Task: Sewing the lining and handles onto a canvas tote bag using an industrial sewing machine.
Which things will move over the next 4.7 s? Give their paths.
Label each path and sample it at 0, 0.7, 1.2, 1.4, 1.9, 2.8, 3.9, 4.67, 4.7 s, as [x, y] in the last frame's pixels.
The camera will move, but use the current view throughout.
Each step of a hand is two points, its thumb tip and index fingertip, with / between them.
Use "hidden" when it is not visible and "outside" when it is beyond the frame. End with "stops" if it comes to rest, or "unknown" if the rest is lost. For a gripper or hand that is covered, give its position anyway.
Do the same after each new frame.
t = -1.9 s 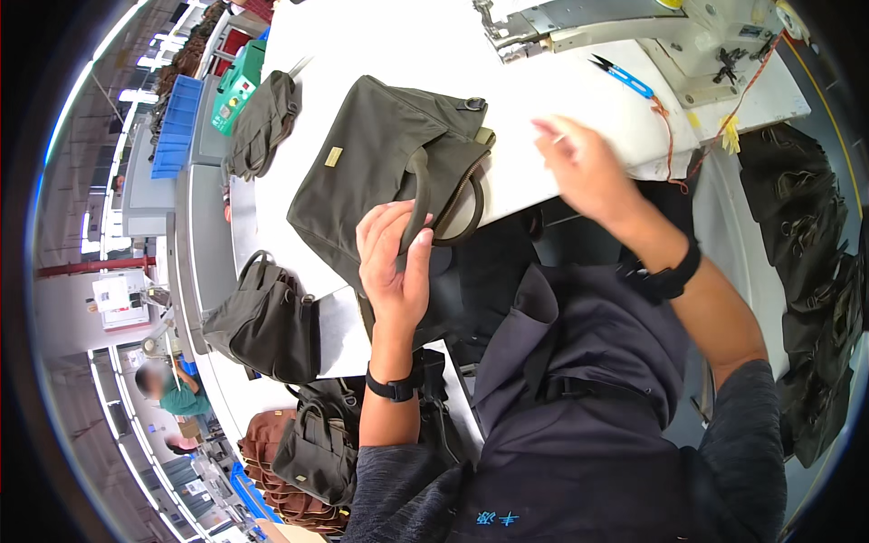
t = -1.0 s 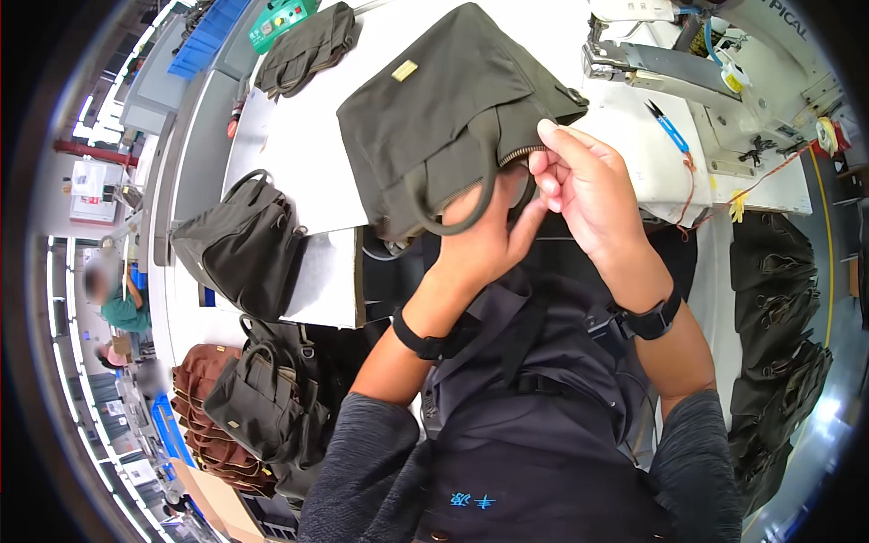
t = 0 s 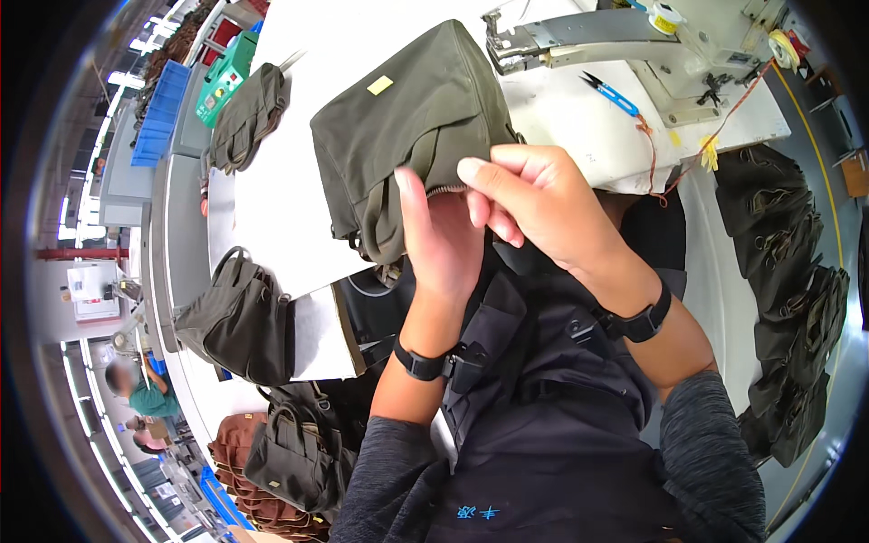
olive green canvas tote bag: [407, 136] [412, 128] [399, 140] [396, 143] [268, 128] [363, 179] [377, 187] [389, 195] [390, 196]
left hand: [390, 180]/[481, 172] [395, 164]/[479, 145] [476, 191]/[490, 182] [383, 188]/[404, 178] [280, 189]/[293, 122] [353, 113]/[336, 116] [404, 104]/[420, 88] [421, 110]/[414, 91] [422, 111]/[416, 92]
right hand: [466, 175]/[462, 198] [475, 172]/[468, 203] [505, 157]/[495, 181] [500, 166]/[487, 185] [508, 163]/[487, 169] [422, 125]/[447, 54] [463, 102]/[472, 107] [447, 82]/[447, 72] [448, 83]/[446, 72]

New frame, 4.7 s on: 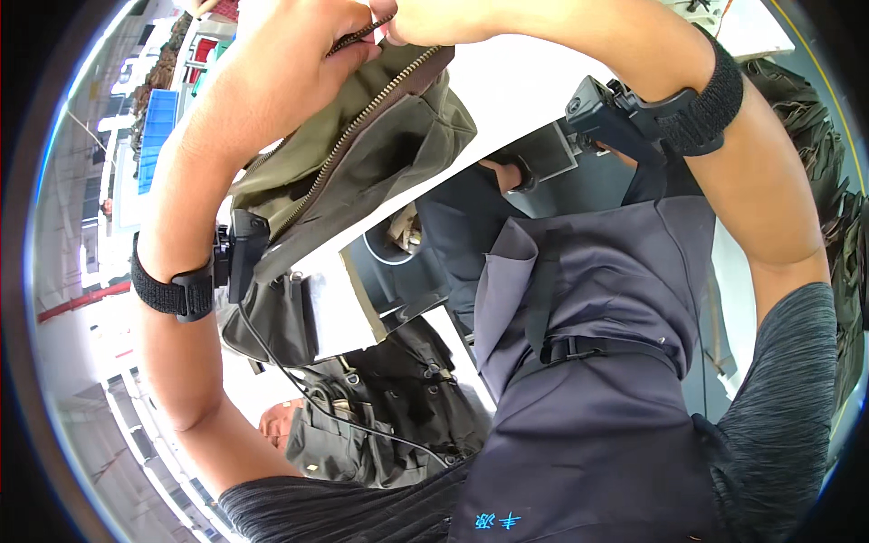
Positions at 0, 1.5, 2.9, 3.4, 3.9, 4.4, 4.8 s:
left hand: [373, 50]/[366, 36] [351, 42]/[353, 21] [345, 59]/[348, 48] [359, 81]/[360, 70] [364, 78]/[357, 63] [363, 83]/[364, 76] [367, 76]/[374, 80]
right hand: [397, 20]/[397, 12] [387, 39]/[364, 31] [385, 39]/[366, 36] [380, 23]/[348, 24] [411, 31]/[397, 28] [421, 51]/[409, 46] [405, 45]/[399, 39]

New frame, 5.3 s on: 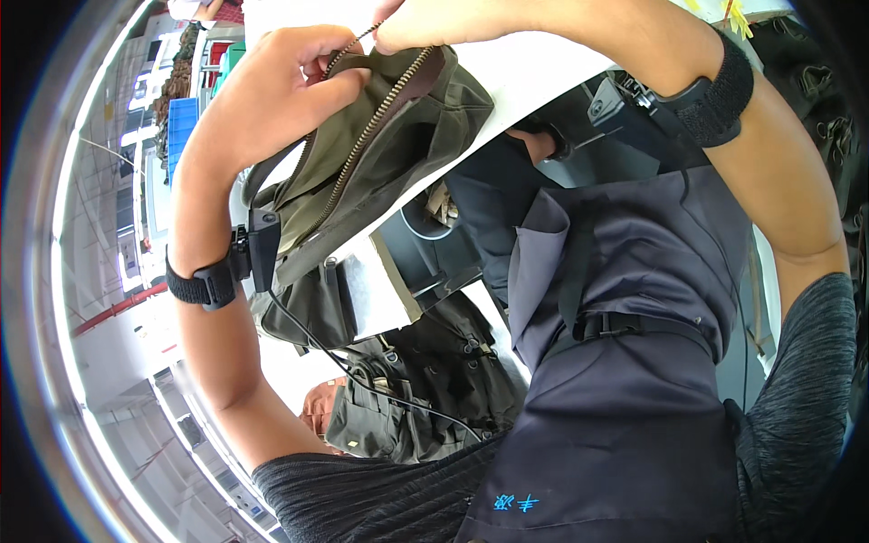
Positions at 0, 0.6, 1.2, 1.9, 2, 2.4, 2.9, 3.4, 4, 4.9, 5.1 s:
olive green canvas tote bag: [377, 143] [372, 141] [367, 154] [361, 159] [360, 160] [369, 168] [368, 136] [326, 84] [342, 109] [334, 30] [326, 17]
left hand: [357, 77]/[353, 68] [358, 67]/[357, 50] [380, 69]/[366, 83] [365, 68]/[358, 63] [359, 69]/[351, 70] [352, 64]/[338, 68] [321, 152]/[315, 128] [340, 138]/[310, 93] [404, 109]/[449, 73] [348, 18]/outside outside
right hand: [378, 31]/[372, 25] [419, 31]/[412, 24] [401, 41]/[410, 36] [391, 41]/[398, 28] [390, 44]/[395, 28] [393, 38]/[401, 37] [395, 28]/[396, 26] [399, 45]/[383, 30] [425, 15]/[400, 5] outside outside

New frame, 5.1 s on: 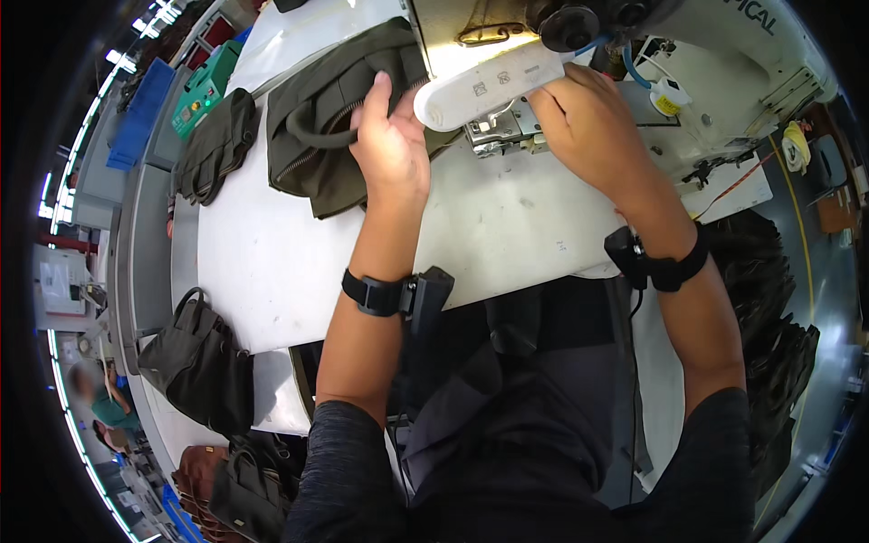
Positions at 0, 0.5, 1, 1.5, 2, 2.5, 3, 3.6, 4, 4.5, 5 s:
olive green canvas tote bag: [339, 119] [376, 100] [363, 125] [373, 106] [386, 120] [374, 140] [357, 137] [369, 109] [375, 110] [364, 111] [358, 118]
left hand: [375, 82]/[389, 71] [412, 49]/[436, 31] [396, 89]/[418, 92] [374, 66]/[402, 42] [354, 91]/[384, 62] [360, 145]/[389, 116] [398, 124]/[424, 100] [436, 91]/[486, 99] [450, 98]/[490, 133] [460, 122]/[472, 123] [445, 118]/[450, 111]
right hand: [531, 92]/[527, 80] [503, 80]/[522, 73] [511, 85]/[517, 89] [509, 76]/[514, 71] [494, 73]/[487, 79] [492, 100]/[497, 104] [490, 106]/[495, 103] [506, 100]/[495, 87] [509, 106]/[506, 93] [516, 105]/[508, 97] [479, 112]/[486, 99]

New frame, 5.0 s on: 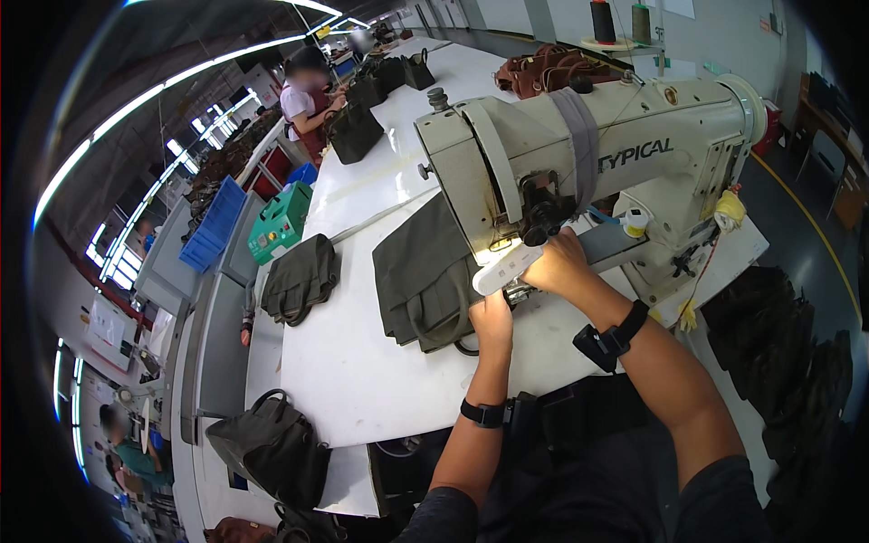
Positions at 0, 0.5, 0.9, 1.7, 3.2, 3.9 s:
olive green canvas tote bag: [428, 274] [430, 267] [453, 259] [442, 285] [454, 292] [449, 282]
left hand: [489, 273]/[492, 265] [482, 268]/[495, 255] [492, 247]/[531, 276] [485, 266]/[500, 257] [498, 298]/[509, 303] [496, 296]/[491, 301]
right hand: [512, 265]/[517, 254] [516, 259]/[518, 249] [548, 240]/[545, 231] [513, 238]/[524, 242] [522, 248]/[539, 245] [522, 249]/[538, 240]

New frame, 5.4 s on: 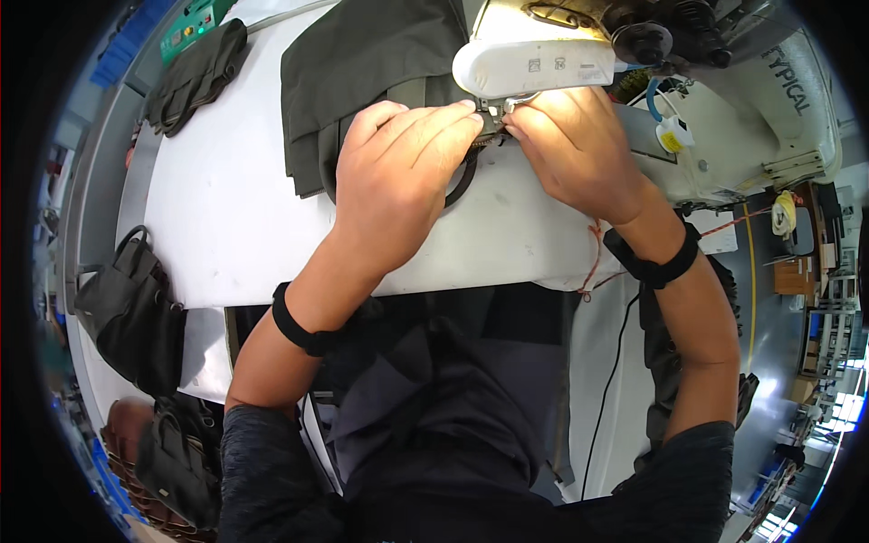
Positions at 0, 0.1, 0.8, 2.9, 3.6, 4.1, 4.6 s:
left hand: [447, 143]/[473, 124] [447, 145]/[474, 125] [438, 146]/[478, 121] [436, 135]/[476, 120] [420, 136]/[462, 120] [426, 137]/[465, 120] [429, 138]/[468, 121]

